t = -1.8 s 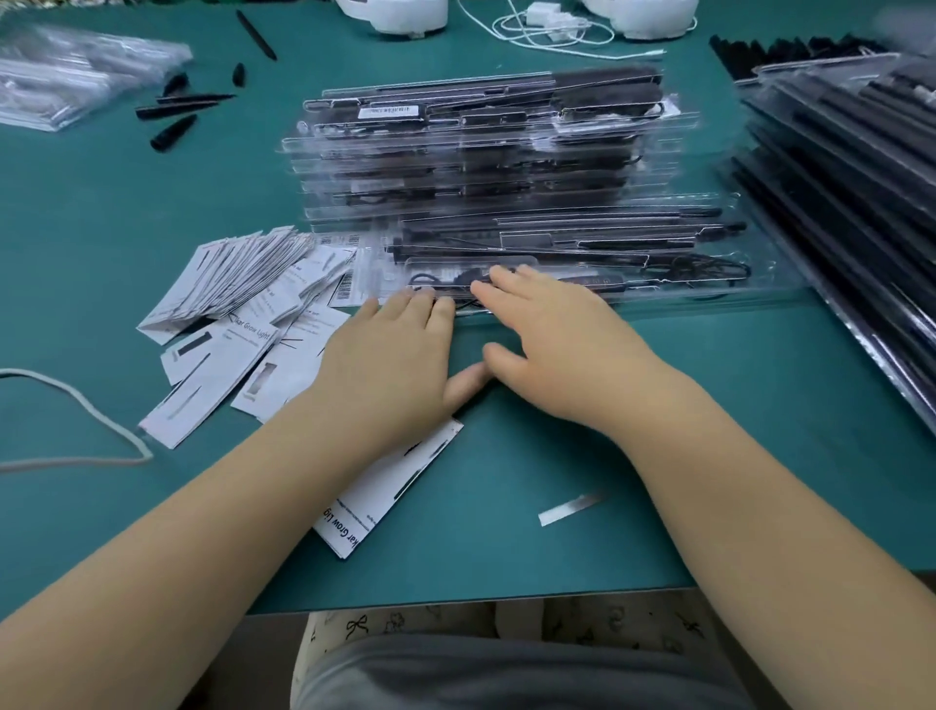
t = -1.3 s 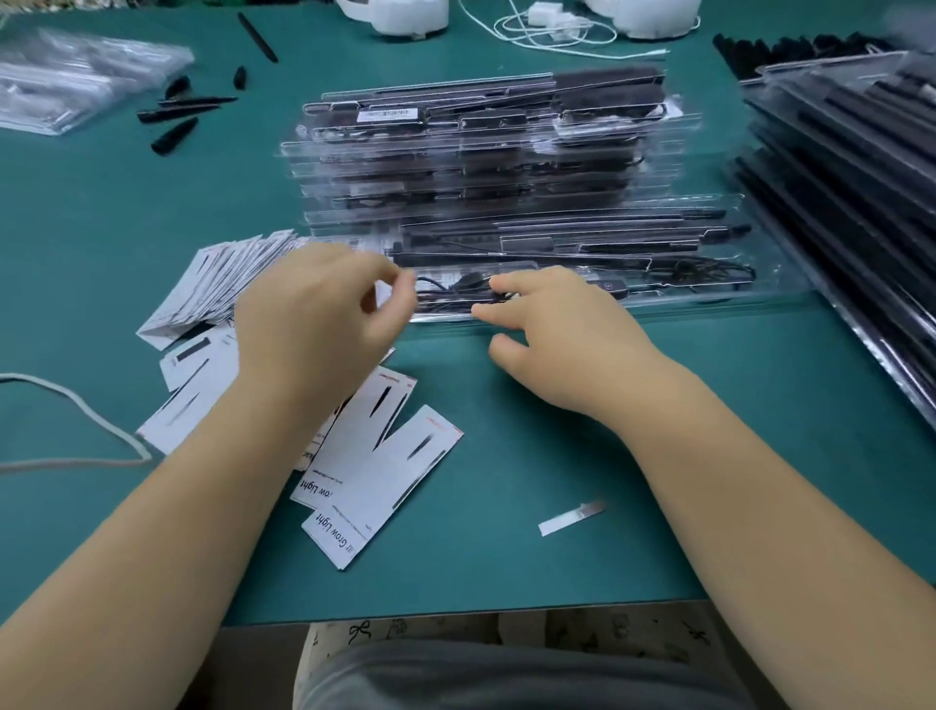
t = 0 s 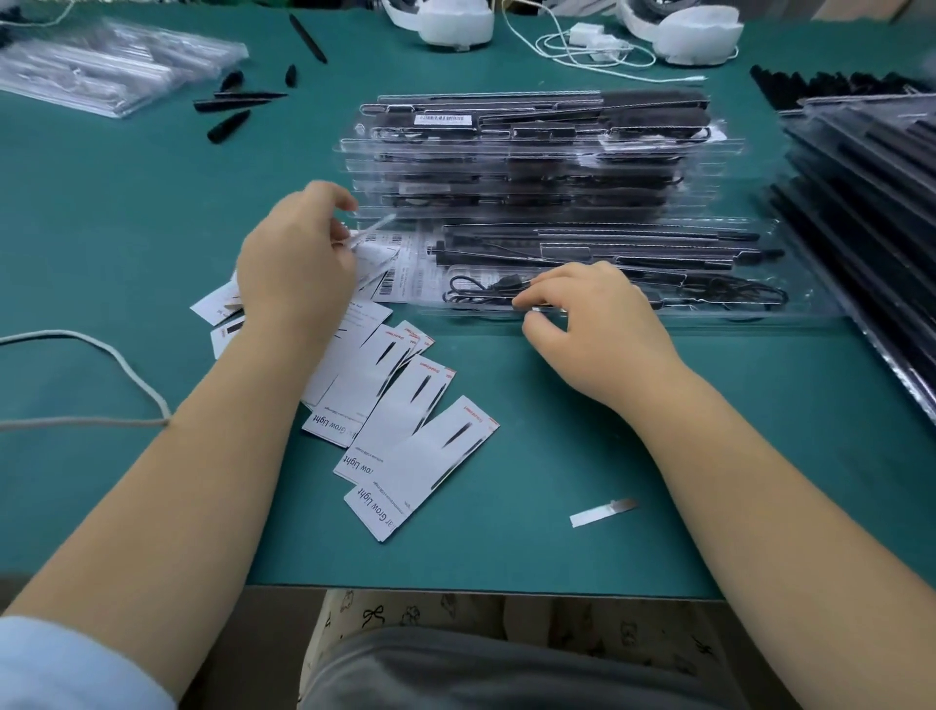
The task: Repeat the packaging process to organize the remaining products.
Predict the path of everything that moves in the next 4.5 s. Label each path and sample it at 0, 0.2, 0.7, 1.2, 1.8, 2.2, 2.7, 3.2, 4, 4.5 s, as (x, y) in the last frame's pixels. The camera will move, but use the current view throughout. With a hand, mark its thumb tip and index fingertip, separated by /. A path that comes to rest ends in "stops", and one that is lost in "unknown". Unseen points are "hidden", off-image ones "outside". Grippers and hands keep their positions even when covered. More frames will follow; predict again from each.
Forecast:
folded white instruction leaflet: (366, 231) (404, 226) (510, 321) (531, 353) (544, 365) (533, 364) (522, 339) (518, 314) (520, 315) (508, 306)
left hand: (329, 237)/(343, 199) (384, 230)/(395, 222) (463, 337)/(482, 347) (486, 359)/(504, 368) (506, 365)/(518, 377) (502, 364)/(512, 378) (484, 345)/(495, 350) (583, 424)/(549, 313) (548, 418)/(539, 368) (475, 472)/(454, 411)
right hand: (529, 306)/(507, 301) (532, 306)/(523, 260) (546, 283)/(530, 286) (551, 316)/(539, 304) (555, 285)/(551, 294) (552, 286)/(550, 295) (551, 287)/(550, 297) (554, 285)/(549, 296) (528, 349)/(535, 298) (541, 323)/(544, 318)

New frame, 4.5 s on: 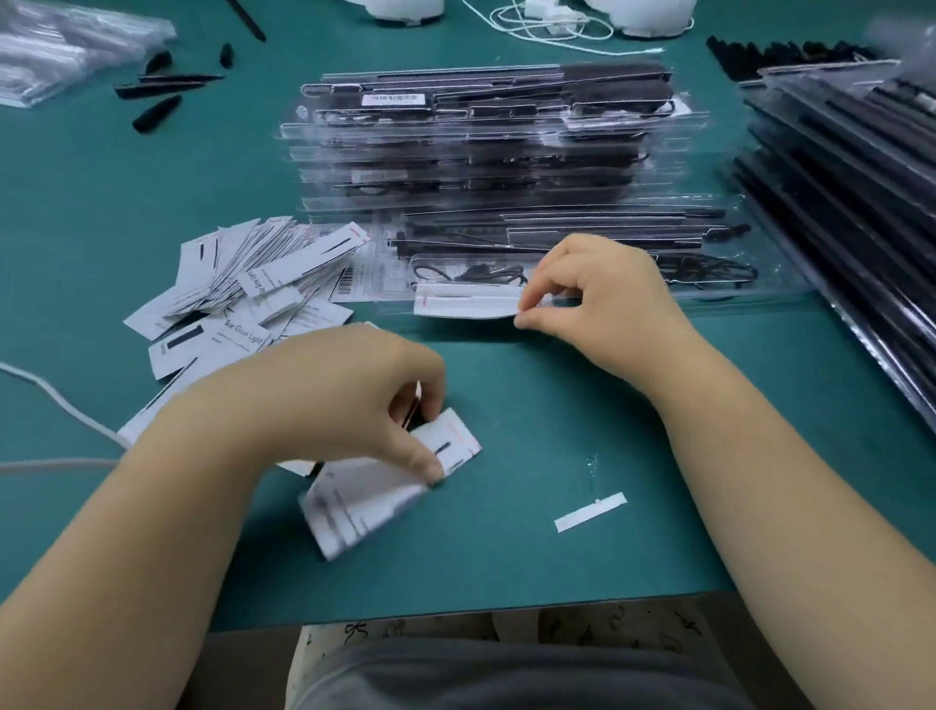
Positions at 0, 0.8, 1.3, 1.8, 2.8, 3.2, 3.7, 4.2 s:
folded white instruction leaflet: (475, 300) (472, 290) (479, 283) (486, 282) (496, 277) stops
folded white instruction leaflet: (389, 483) (306, 480) stops
left hand: (451, 483)/(425, 417) (451, 310)/(440, 244) (448, 288)/(451, 272) (460, 279)/(462, 245) (474, 280)/(483, 272) (472, 279)/(480, 284) (477, 291)/(479, 276) (484, 301)/(482, 277)
right hand: (512, 316)/(514, 311) (508, 307)/(520, 298) (524, 293)/(525, 282) (530, 284)/(533, 285) (524, 282)/(531, 268) (524, 287)/(511, 291) (494, 285)/(510, 260) (553, 267)/(548, 280)

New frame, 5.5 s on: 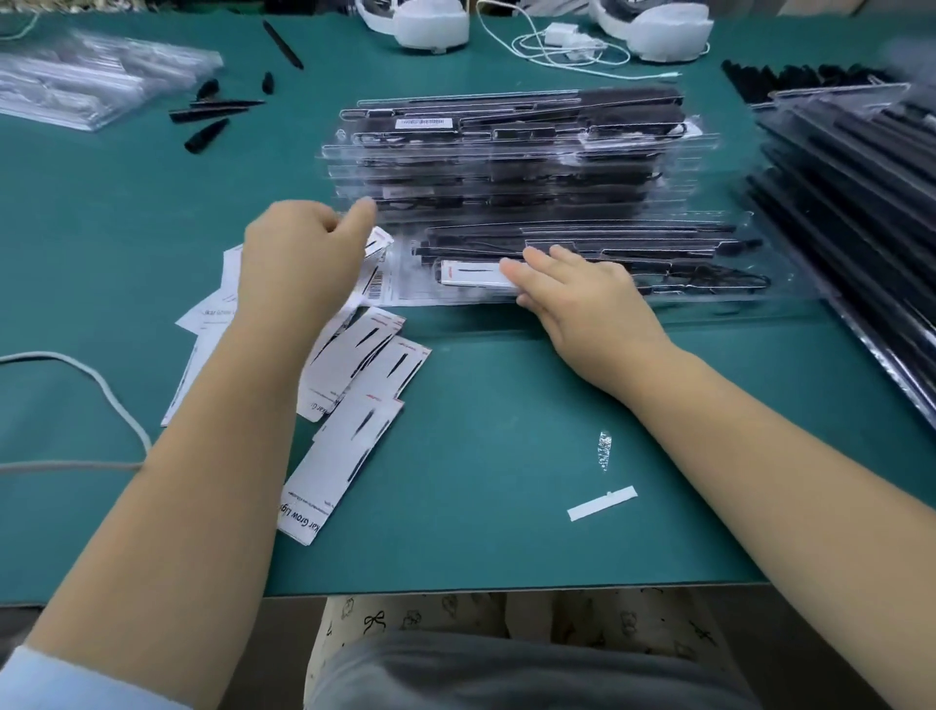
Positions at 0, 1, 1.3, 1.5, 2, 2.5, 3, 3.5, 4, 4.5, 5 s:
clear clamshell pack with black grow light: (603, 261) (612, 261) (613, 261) (610, 259) (601, 266) (608, 262) (606, 263) (638, 235) (587, 250) (607, 333) (618, 320)
folded white instruction leaflet: (488, 274) (484, 259) (484, 263) (485, 258) (484, 275) (489, 264) (490, 271) (477, 231) (459, 180) (468, 228) (474, 269)
left hand: (363, 197)/(344, 262) (425, 249)/(400, 284) (425, 261)/(408, 289) (424, 255)/(397, 276) (426, 270)/(412, 287) (422, 251)/(421, 285) (423, 263)/(414, 280) (362, 263)/(430, 212) (340, 127)/(368, 170) (408, 240)/(414, 261) (415, 213)/(416, 251)
right hand: (524, 289)/(505, 255) (538, 268)/(525, 250) (538, 271)/(525, 254) (538, 268)/(527, 251) (520, 296)/(517, 268) (549, 283)/(529, 242) (521, 288)/(503, 252) (511, 237)/(493, 217) (436, 192)/(436, 170) (396, 250)/(451, 270) (417, 213)/(468, 230)

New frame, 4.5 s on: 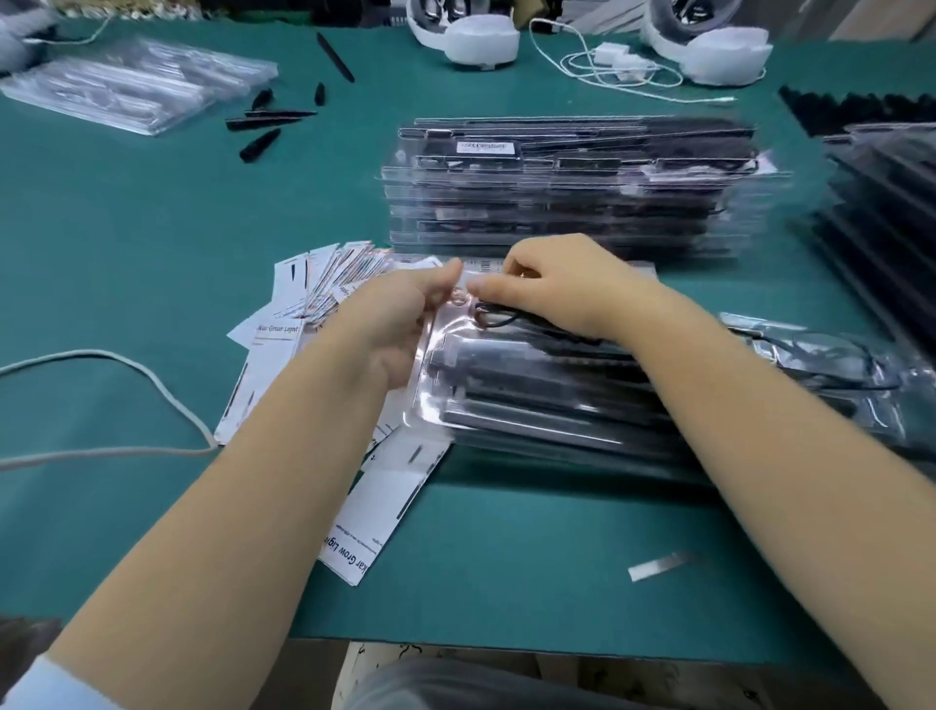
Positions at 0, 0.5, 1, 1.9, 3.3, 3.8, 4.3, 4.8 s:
clear clamshell pack with black grow light: (673, 378) (691, 368) (683, 380) (666, 394) (682, 386) (663, 377) (628, 340) (618, 336)
folded white instruction leaflet: (535, 262) (536, 302) (536, 310) (537, 323) (552, 308) (542, 300) (494, 276) (485, 272)
left hand: (466, 266)/(472, 289) (481, 243)/(478, 281) (475, 267)/(495, 295) (465, 277)/(482, 290) (471, 291)/(470, 299) (462, 273)/(461, 286) (423, 259)/(418, 275) (395, 258)/(399, 273)
right hand: (458, 280)/(506, 298) (483, 244)/(530, 261) (463, 273)/(510, 297) (440, 300)/(468, 303) (499, 243)/(494, 259) (538, 205)/(521, 222) (801, 276)/(804, 302) (820, 274)/(822, 297)

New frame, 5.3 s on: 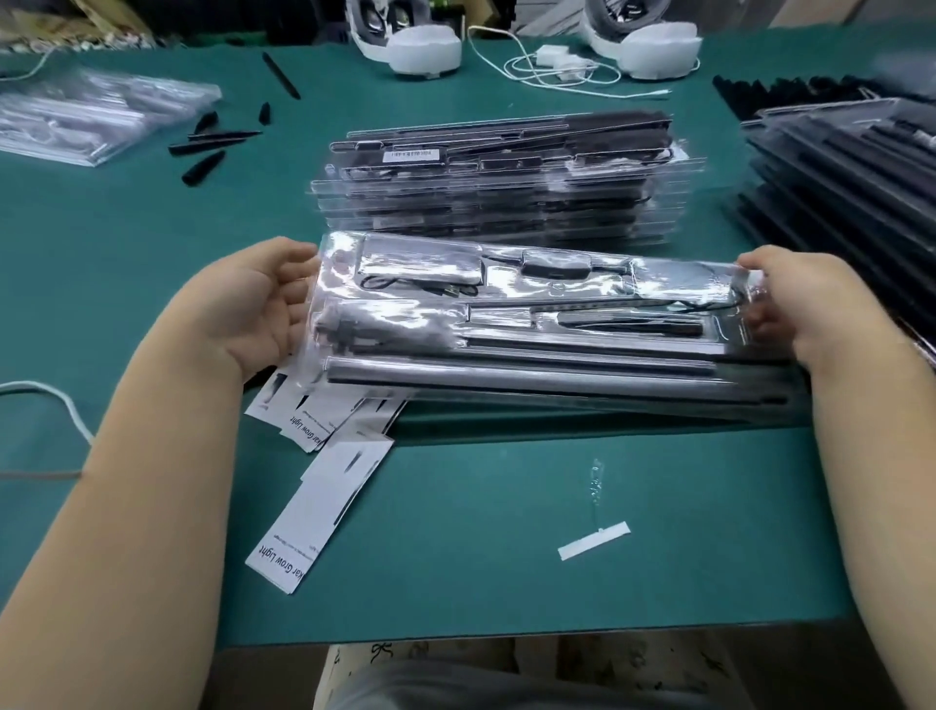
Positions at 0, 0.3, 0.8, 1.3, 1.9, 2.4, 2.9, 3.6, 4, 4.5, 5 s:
clear clamshell pack with black grow light: (548, 322) (550, 326) (541, 317) (541, 316) (589, 337) (603, 337) (591, 357) (590, 359) stops
folded white instruction leaflet: (421, 268) (421, 277) (424, 263) (429, 258) (457, 285) (486, 282) (464, 306) (465, 308) stops
left hand: (325, 251)/(336, 274) (348, 273)/(344, 278) (340, 249)/(353, 260) (341, 234)/(356, 244) (394, 261)/(406, 269) (406, 272)/(413, 265) (390, 304)/(398, 299) (390, 303)/(399, 299) (391, 308)/(396, 306) (391, 305)/(397, 302) (395, 309)/(402, 300)
right hand: (739, 256)/(743, 271) (739, 254)/(739, 272) (742, 251)/(751, 296) (738, 258)/(739, 301) (385, 257)/(390, 232) (393, 253)/(409, 273) (385, 280)/(413, 288) (381, 278)/(403, 289) (373, 292)/(409, 284) (371, 279)/(431, 281) (395, 293)/(404, 295)

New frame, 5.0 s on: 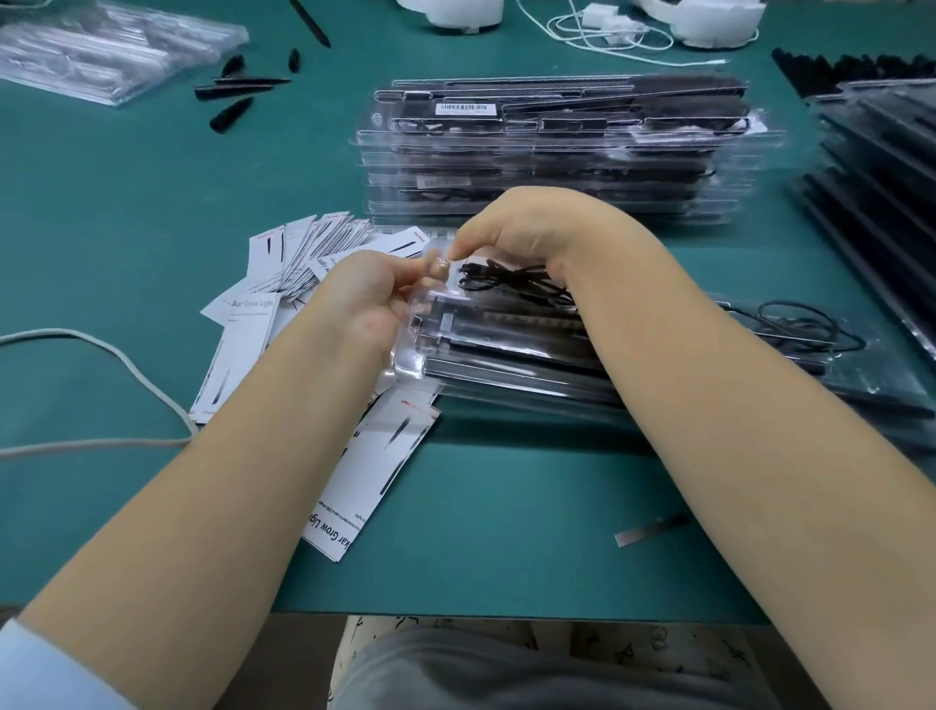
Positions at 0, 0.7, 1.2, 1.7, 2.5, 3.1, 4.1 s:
clear clamshell pack with black grow light: (651, 347) (650, 346) (647, 344) (653, 344) (658, 343) (667, 327) (657, 325)
folded white instruction leaflet: (515, 284) (514, 284) (514, 283) (527, 272) (515, 270) (526, 250) (520, 248)
left hand: (441, 274)/(450, 265) (441, 275)/(449, 265) (440, 277)/(449, 269) (441, 253)/(445, 258) (438, 257)/(434, 239) (443, 233)/(436, 218) (427, 230)/(434, 232)
right hand: (444, 257)/(454, 260) (432, 268)/(446, 265) (424, 262)/(448, 261) (573, 189)/(576, 183) (835, 257)/(849, 252) (909, 230)/(916, 221) (883, 240)/(888, 232)

